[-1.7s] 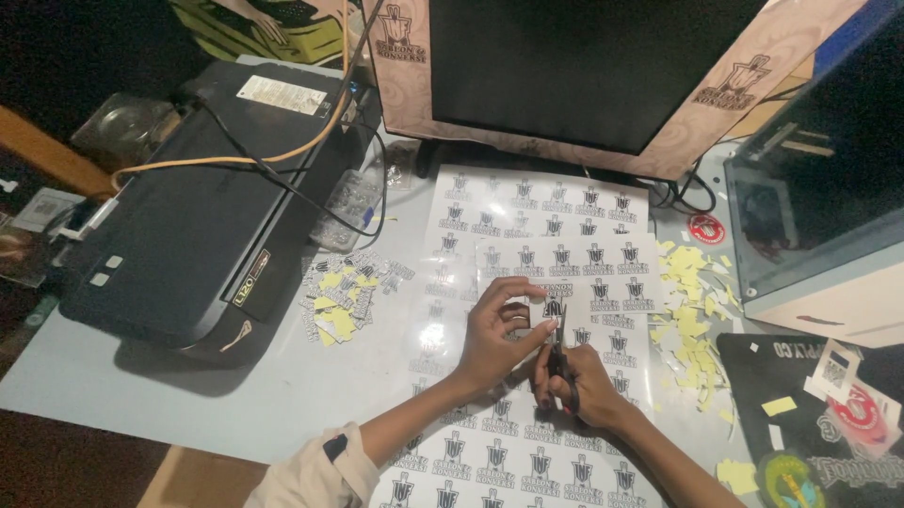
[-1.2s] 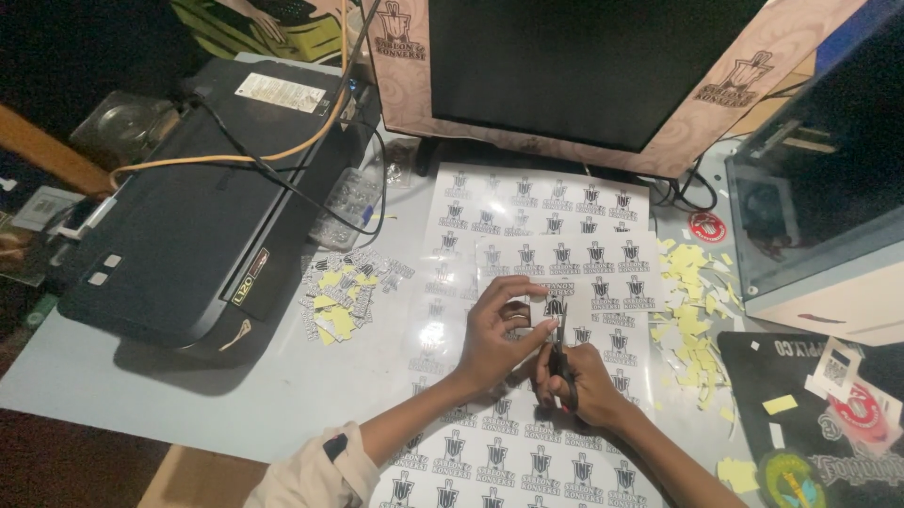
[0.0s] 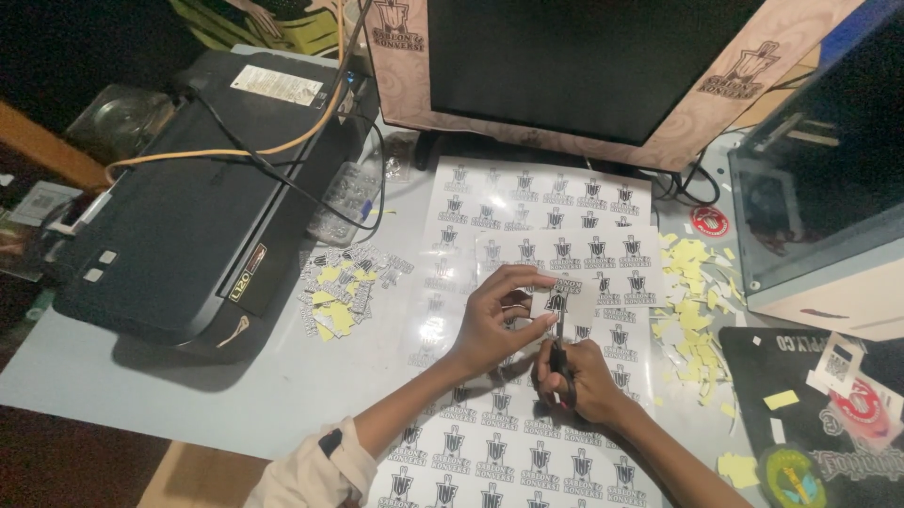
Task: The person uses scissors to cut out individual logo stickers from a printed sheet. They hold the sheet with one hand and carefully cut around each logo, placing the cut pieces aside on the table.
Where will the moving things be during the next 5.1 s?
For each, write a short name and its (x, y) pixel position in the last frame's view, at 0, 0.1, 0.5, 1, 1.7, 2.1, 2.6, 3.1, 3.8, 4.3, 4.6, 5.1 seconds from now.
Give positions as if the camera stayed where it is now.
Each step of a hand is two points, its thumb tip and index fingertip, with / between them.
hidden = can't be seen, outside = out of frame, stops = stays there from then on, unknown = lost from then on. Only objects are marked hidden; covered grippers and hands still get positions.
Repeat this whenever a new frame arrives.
small logo sticker piece: (559, 301) (559, 301) (557, 301) (553, 301) (550, 317) (548, 316) (545, 316) (554, 311) (549, 317) stops
left hand: (553, 317)/(553, 285) (552, 315)/(552, 284) (552, 316)/(552, 284) (546, 308)/(543, 287) (558, 333)/(566, 299) (554, 332)/(567, 300) (556, 335)/(565, 298) (548, 315)/(555, 295) (557, 325)/(558, 296) stops
right hand: (553, 380)/(541, 385) (553, 379)/(541, 385) (549, 377)/(544, 385) (550, 379)/(544, 389) (571, 386)/(553, 397) (572, 386)/(557, 399) (559, 383)/(552, 397) (572, 362)/(553, 390) (577, 370)/(552, 395) (570, 374)/(553, 399) (567, 376)/(553, 400) (558, 372)/(552, 396)

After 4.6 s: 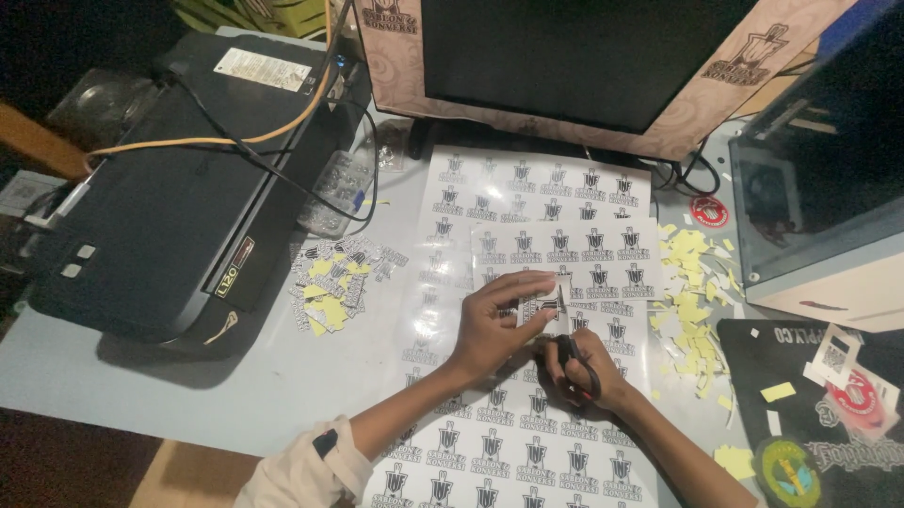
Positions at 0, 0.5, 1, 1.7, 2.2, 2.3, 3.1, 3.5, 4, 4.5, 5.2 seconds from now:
small logo sticker piece: (545, 306) (543, 305) (543, 305) (553, 315) (554, 314) (554, 315) (545, 298) (527, 285) (554, 302) stops
left hand: (552, 312)/(554, 286) (550, 315)/(552, 287) (551, 315)/(551, 285) (560, 325)/(562, 295) (562, 325)/(562, 293) (561, 325)/(562, 294) (534, 298)/(538, 285) (535, 290)/(530, 277) (551, 313)/(553, 287) (549, 316)/(554, 289) (553, 321)/(557, 294)
right hand: (565, 367)/(550, 391) (556, 364)/(550, 387) (546, 368)/(545, 391) (555, 368)/(550, 393) (548, 364)/(548, 392) (550, 365)/(545, 389) (548, 349)/(547, 380) (537, 379)/(530, 382) (557, 381)/(540, 387) stops

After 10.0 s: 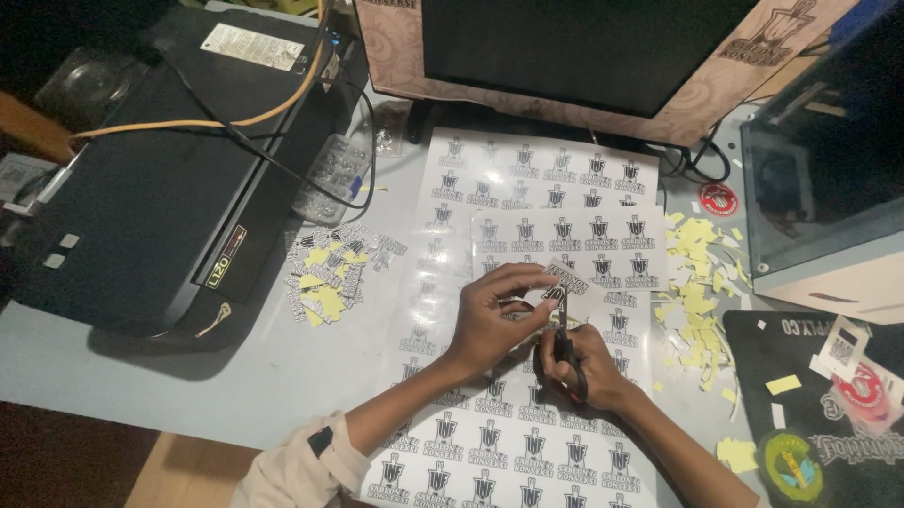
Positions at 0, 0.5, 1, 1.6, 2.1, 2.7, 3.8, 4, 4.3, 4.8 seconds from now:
small logo sticker piece: (561, 291) (563, 294) (563, 297) (561, 296) (563, 296) (566, 299) (568, 306) (569, 306) (554, 314) (558, 325)

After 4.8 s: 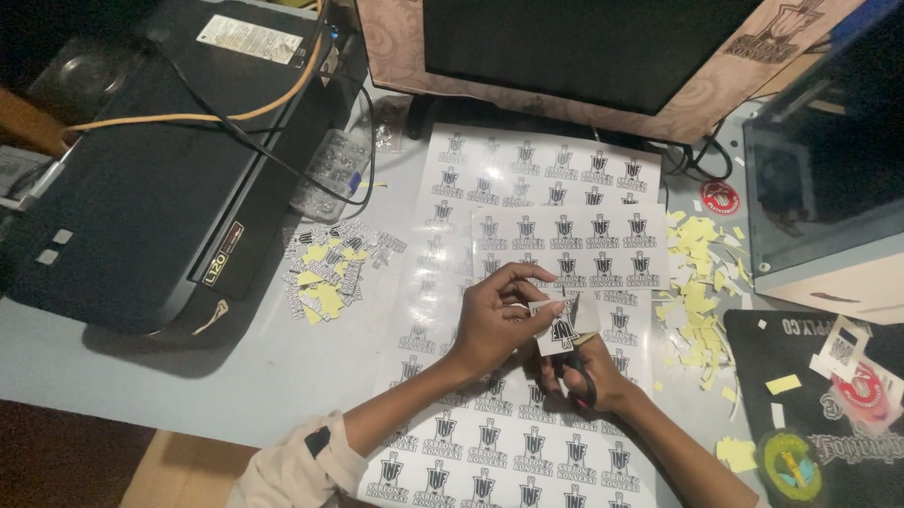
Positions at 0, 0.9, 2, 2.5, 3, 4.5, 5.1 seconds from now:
small logo sticker piece: (562, 323) (573, 320) (570, 311) (569, 307) (569, 304) (576, 312) (582, 328)
left hand: (556, 310)/(548, 279) (561, 316)/(553, 287) (561, 311)/(548, 311) (560, 309)/(548, 311) (561, 305)/(548, 308) (561, 315)/(551, 318) (567, 332)/(557, 330)
right hand: (564, 382)/(540, 372) (570, 378)/(540, 377) (549, 364)/(548, 381) (543, 357)/(548, 379) (543, 352)/(550, 378) (546, 362)/(546, 375) (563, 362)/(553, 374)

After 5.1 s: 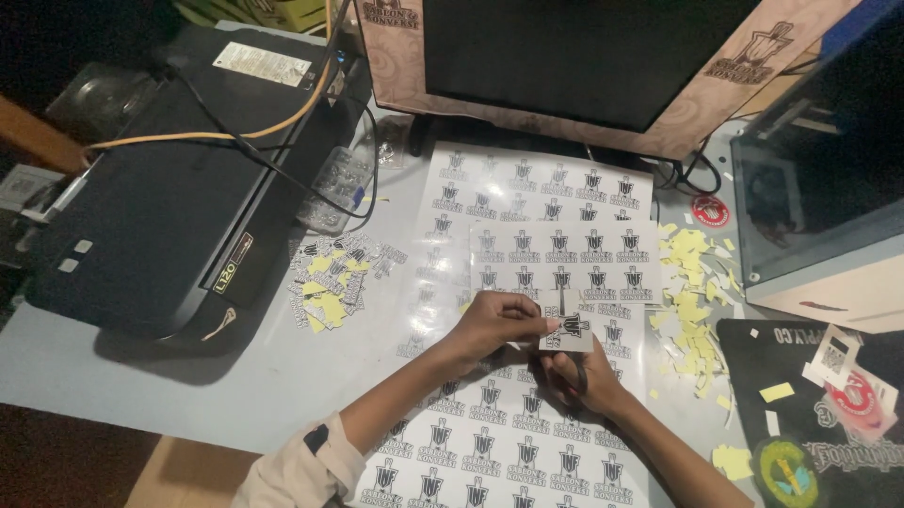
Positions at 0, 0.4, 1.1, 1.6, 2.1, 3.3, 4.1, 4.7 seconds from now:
small logo sticker piece: (566, 323) (552, 321) (522, 308) (532, 325) (543, 340) (542, 344) (549, 348) (553, 346)
left hand: (552, 327)/(544, 327) (546, 316)/(538, 316) (536, 297)/(524, 296) (549, 319)/(530, 316) (552, 332)/(536, 313) (554, 334)/(536, 308) (556, 334)/(538, 313) (557, 335)/(547, 314)
right hand: (550, 359)/(542, 372) (543, 356)/(549, 393) (556, 394)/(535, 397) (560, 397)/(539, 400) (562, 395)/(545, 406) (560, 396)/(541, 404) (564, 399)/(544, 409) (556, 396)/(544, 405)

